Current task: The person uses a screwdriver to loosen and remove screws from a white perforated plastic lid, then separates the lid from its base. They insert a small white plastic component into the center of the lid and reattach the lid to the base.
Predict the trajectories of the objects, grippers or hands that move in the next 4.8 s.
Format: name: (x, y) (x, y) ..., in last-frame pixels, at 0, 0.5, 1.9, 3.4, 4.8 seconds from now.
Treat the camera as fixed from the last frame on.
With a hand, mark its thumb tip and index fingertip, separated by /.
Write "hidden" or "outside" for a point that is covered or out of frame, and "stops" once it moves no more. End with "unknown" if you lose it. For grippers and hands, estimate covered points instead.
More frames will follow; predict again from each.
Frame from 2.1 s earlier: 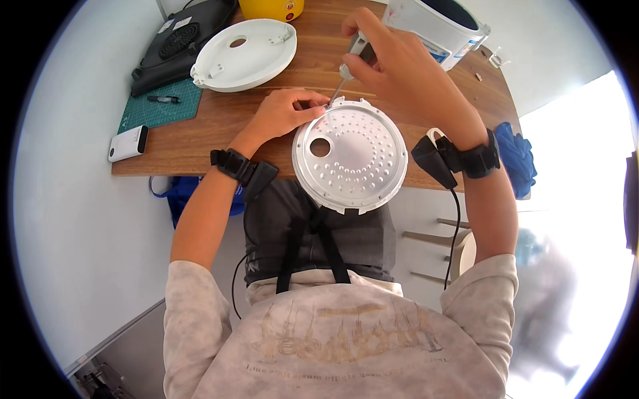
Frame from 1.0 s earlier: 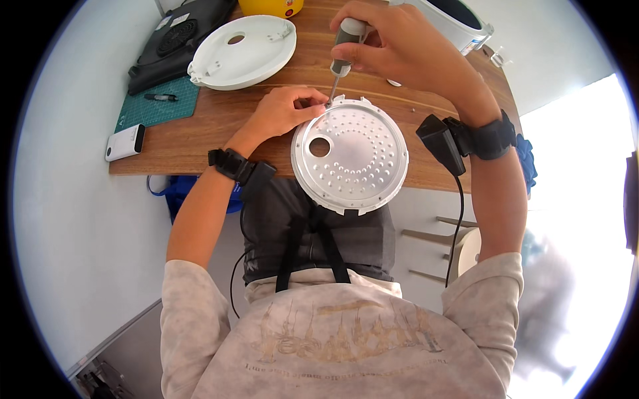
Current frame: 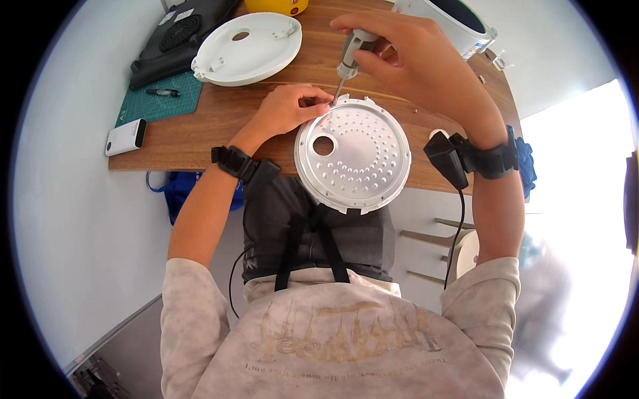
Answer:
right hand: (360, 54)/(338, 27) (370, 53)/(348, 34) (360, 51)/(362, 32) (350, 41)/(372, 33) (347, 47)/(370, 36)

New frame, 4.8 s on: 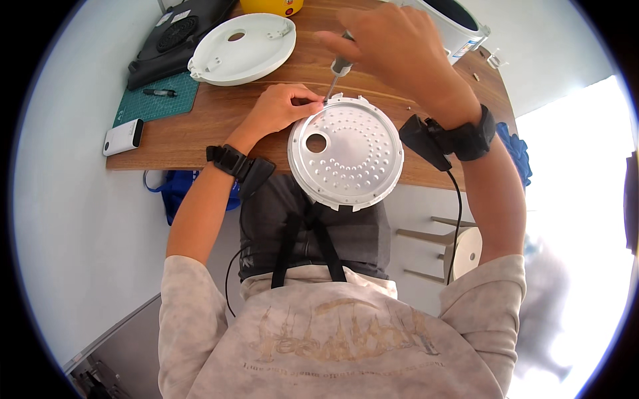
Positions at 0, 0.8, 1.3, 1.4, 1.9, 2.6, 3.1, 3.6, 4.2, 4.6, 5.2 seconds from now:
gray and white screwdriver: (340, 66) (331, 66) (334, 67) (332, 69) (337, 68) (340, 68) (353, 61) (356, 59) (338, 63) (332, 66) (347, 68)
right hand: (337, 47)/(360, 36) (328, 50)/(340, 29) (332, 52)/(348, 33) (330, 54)/(346, 35) (329, 54)/(337, 38) (337, 49)/(354, 32) (357, 46)/(366, 29) (366, 39)/(376, 32) (347, 57)/(351, 37) (318, 44)/(345, 34) (346, 59)/(351, 41)

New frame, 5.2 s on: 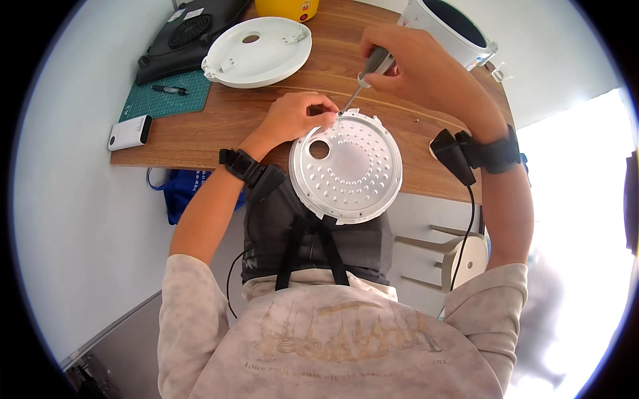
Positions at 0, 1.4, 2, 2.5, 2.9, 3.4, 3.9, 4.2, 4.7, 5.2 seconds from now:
round dimpled metal inner lid with white rim: (345, 167) (345, 165) (343, 165) (342, 161) (336, 162) (333, 159) (350, 156) (348, 119) (347, 121) (346, 127)
gray and white screwdriver: (365, 79) (365, 87) (363, 93) (391, 121) (387, 146) (390, 153) (411, 196) (414, 200) (408, 196) (410, 197)
left hand: (333, 118)/(332, 111) (307, 188)/(351, 173) (298, 189)/(318, 152) (325, 134)/(317, 110) (310, 121)/(309, 111) (334, 118)/(333, 98) (342, 161)/(333, 119) (345, 150)/(336, 104) (342, 150)/(332, 106) (339, 146)/(331, 107)
right hand: (365, 70)/(372, 53) (363, 81)/(384, 68) (371, 101)/(375, 86) (396, 130)/(400, 115) (387, 155)/(394, 151) (385, 164)/(395, 155) (402, 209)/(416, 188) (407, 211)/(422, 189) (403, 206)/(417, 186) (405, 205)/(422, 188)

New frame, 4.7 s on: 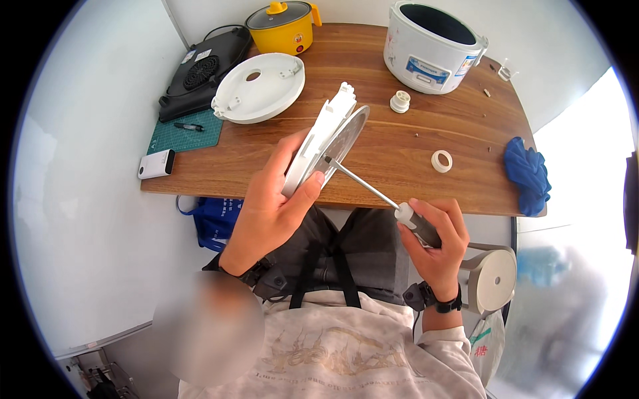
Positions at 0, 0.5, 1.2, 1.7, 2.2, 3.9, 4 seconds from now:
round dimpled metal inner lid with white rim: (326, 147) (327, 152) (335, 148) (334, 150) (331, 150) (334, 160) (333, 160)
gray and white screwdriver: (404, 213) (405, 214) (407, 224) (406, 229) (401, 230) (398, 246) (398, 246)
left hand: (321, 175)/(312, 134) (319, 171)/(313, 135) (318, 172)/(319, 137) (319, 175)/(324, 141) (321, 180)/(329, 145) (318, 183)/(323, 162) (318, 183)/(323, 163)
right hand: (402, 224)/(411, 203) (404, 222)/(413, 204) (398, 232)/(413, 205) (396, 239)/(401, 215) (406, 231)/(384, 233) (391, 252)/(392, 245) (393, 251)/(391, 246)

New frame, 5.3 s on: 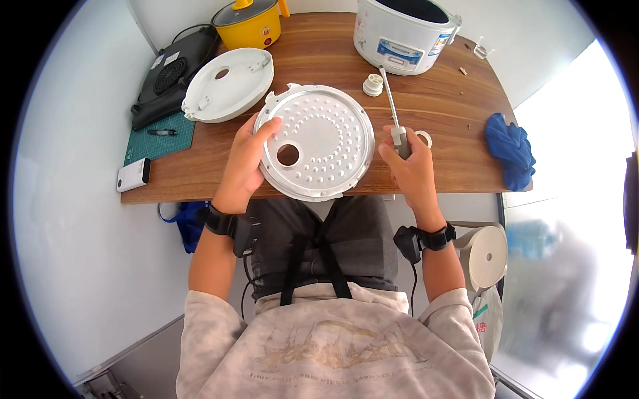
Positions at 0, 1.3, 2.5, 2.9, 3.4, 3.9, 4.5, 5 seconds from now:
gray and white screwdriver: (398, 135) (403, 135) (394, 135) (384, 151) (379, 156) (370, 158) stops
left hand: (279, 120)/(280, 110) (329, 171)/(331, 151) (327, 179)/(339, 158) (313, 184)/(332, 168) stops
right hand: (381, 146)/(385, 136) (394, 138)/(404, 142) (377, 141)/(381, 143) (363, 158)/(363, 158) (360, 163)/(362, 160) (353, 160)/(358, 158) (353, 163)/(354, 158) (354, 166)/(353, 156)

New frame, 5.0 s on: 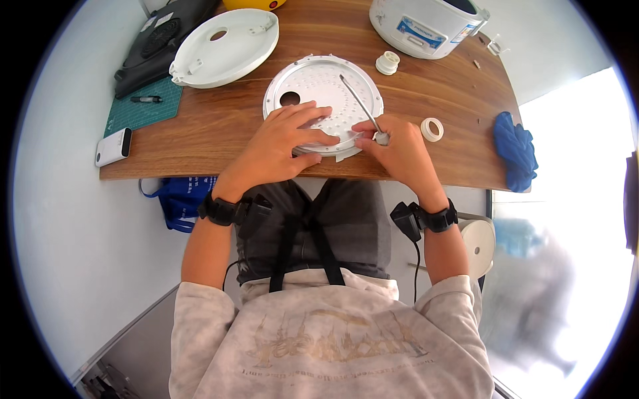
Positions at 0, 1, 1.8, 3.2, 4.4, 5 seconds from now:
gray and white screwdriver: (381, 138) (372, 136) (371, 135) (378, 137) (394, 128) (426, 139)
right hand: (360, 145)/(359, 134) (359, 137)/(364, 135) (359, 138)/(362, 134) (364, 140)/(362, 134) (379, 140)/(379, 117) (431, 152)/(434, 130)

